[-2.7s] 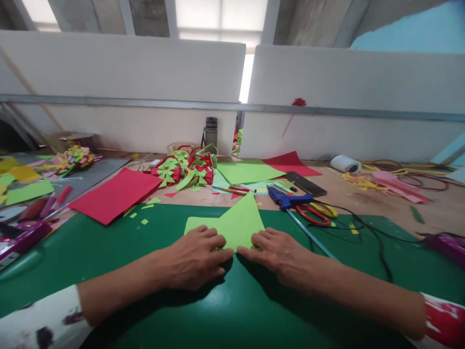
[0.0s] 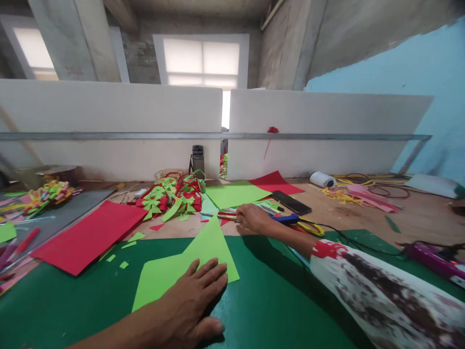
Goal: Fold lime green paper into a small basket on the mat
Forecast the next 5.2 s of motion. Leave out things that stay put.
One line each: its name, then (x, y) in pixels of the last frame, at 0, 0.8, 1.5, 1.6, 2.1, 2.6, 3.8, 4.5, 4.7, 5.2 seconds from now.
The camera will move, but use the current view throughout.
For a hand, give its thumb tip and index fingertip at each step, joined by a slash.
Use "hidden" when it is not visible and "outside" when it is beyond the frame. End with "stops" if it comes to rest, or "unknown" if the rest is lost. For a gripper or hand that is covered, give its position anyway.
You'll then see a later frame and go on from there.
lime green paper sheet: (198, 256) (200, 257) (206, 262) (208, 262) (208, 265) (210, 267) stops
craft knife: (234, 212) (246, 212) (248, 237) (248, 237) (250, 240) (265, 262) (260, 257) stops
left hand: (228, 337)/(237, 277) (229, 335)/(236, 277) (197, 251)/(191, 241) (197, 251)/(191, 245) (196, 250)/(189, 258) (200, 253)/(196, 251) (214, 261)/(223, 248) (212, 258)/(222, 247) stops
right hand: (237, 225)/(235, 218) (257, 217)/(253, 217) (256, 236)/(250, 235) (256, 236)/(250, 236) (258, 239)/(252, 242) (275, 264)/(267, 267) (267, 257)/(262, 260) (267, 257)/(264, 264) stops

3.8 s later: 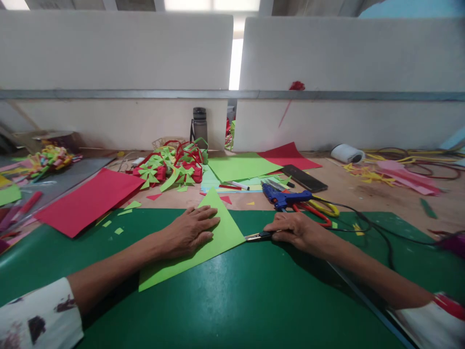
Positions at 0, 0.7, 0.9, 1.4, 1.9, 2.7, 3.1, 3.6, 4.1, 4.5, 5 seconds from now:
craft knife: (262, 236) (261, 236) (262, 237) (262, 238) (260, 238) (260, 242) (252, 246) (241, 250) (232, 255) (222, 260) (206, 266)
right hand: (270, 234)/(263, 236) (270, 235)/(265, 240) (271, 235)/(266, 241) (270, 236)/(266, 240) (269, 237)/(263, 242) (268, 241)/(266, 247) (263, 246)/(260, 251) (251, 250)/(246, 254) (242, 256)/(239, 261) (233, 260)/(228, 264) (219, 266)/(218, 272)

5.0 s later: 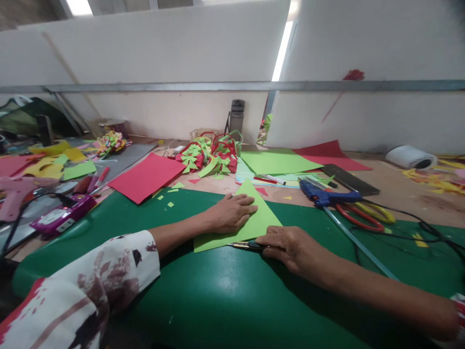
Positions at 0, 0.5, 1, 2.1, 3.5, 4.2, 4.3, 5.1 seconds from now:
lime green paper sheet: (248, 224) (248, 223) (249, 220) (250, 222) (250, 219) (251, 207) (252, 193) (248, 181)
lime green paper strip: hidden hidden hidden hidden (226, 237) (236, 225) (234, 211) (231, 189)
craft knife: (251, 246) (241, 248) (234, 251) (221, 264) (297, 193) stops
left hand: (250, 216)/(258, 211) (251, 216)/(259, 211) (250, 215)/(258, 210) (251, 216)/(259, 211) (231, 221)/(237, 202) (232, 204)/(236, 207) (233, 193)/(233, 196) (233, 172)/(231, 168)
right hand: (263, 248)/(259, 254) (251, 250)/(255, 259) (245, 255)/(249, 262) (240, 264)/(244, 270) (285, 220)/(275, 217) (283, 223)/(274, 212) stops

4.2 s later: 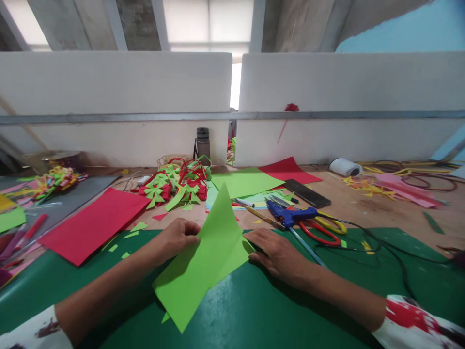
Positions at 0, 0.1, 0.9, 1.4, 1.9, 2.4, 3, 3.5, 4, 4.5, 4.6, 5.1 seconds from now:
lime green paper sheet: (217, 242) (217, 225) (213, 210) (212, 216) (215, 212) (218, 209) (225, 256) (213, 264) (225, 271) (232, 286) (235, 289) (243, 302)
lime green paper strip: (182, 291) (181, 268) (185, 230) (165, 210) (160, 211) stops
left hand: (198, 241)/(204, 243) (200, 226)/(200, 229) (200, 201)/(198, 196) (171, 193)/(170, 188) unknown
right hand: (252, 253)/(242, 241) (253, 252)/(243, 239) (254, 251)/(244, 239) (254, 250)/(244, 239) (254, 250)/(243, 239) (255, 244)/(244, 234) (260, 260)/(249, 237) (256, 293)/(241, 280) (267, 255)/(267, 263) (275, 258)/(277, 271) (282, 265)/(280, 275) (249, 295)/(227, 282)

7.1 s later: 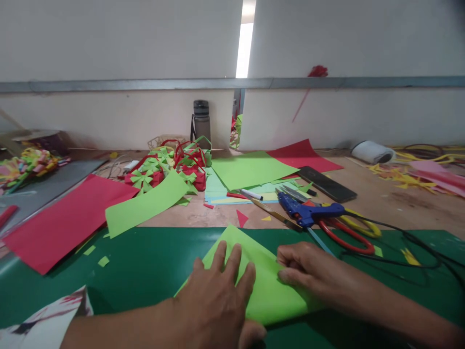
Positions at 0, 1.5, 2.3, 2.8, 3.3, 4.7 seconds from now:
lime green paper sheet: (254, 281) (259, 292) (258, 291) (258, 291) (260, 291) (253, 291)
left hand: (266, 337)/(256, 268) (274, 327)/(248, 258) (273, 323)/(248, 256) (272, 325)/(247, 256) (266, 330)/(248, 259) (258, 344)/(246, 264)
right hand: (281, 275)/(297, 281) (270, 265)/(291, 280) (270, 263)/(291, 280) (270, 264)/(291, 280) (287, 277)/(289, 275) outside/(333, 315)

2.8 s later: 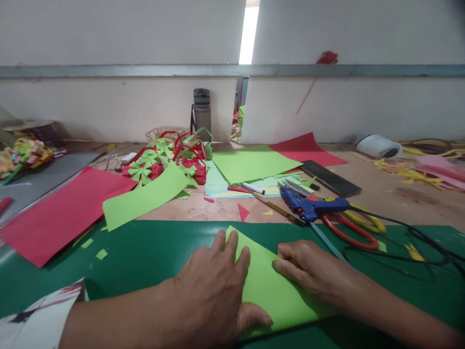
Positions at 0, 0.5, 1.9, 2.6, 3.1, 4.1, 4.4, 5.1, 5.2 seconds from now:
lime green paper sheet: (259, 285) (261, 285) (254, 285) (238, 257) (232, 273) (235, 272) (236, 273) (235, 282) (234, 283)
left hand: (274, 320)/(248, 250) (268, 325)/(249, 254) (259, 337)/(248, 258) outside/(259, 278) outside/(216, 304) outside/(246, 343) outside outside/(167, 333) outside/(159, 335)
right hand: (272, 258)/(293, 275) (289, 272)/(292, 270) outside/(335, 309) outside/(251, 278) outside/(249, 274) outside/(239, 327) outside/(245, 339) outside/(334, 335) outside/(340, 334)

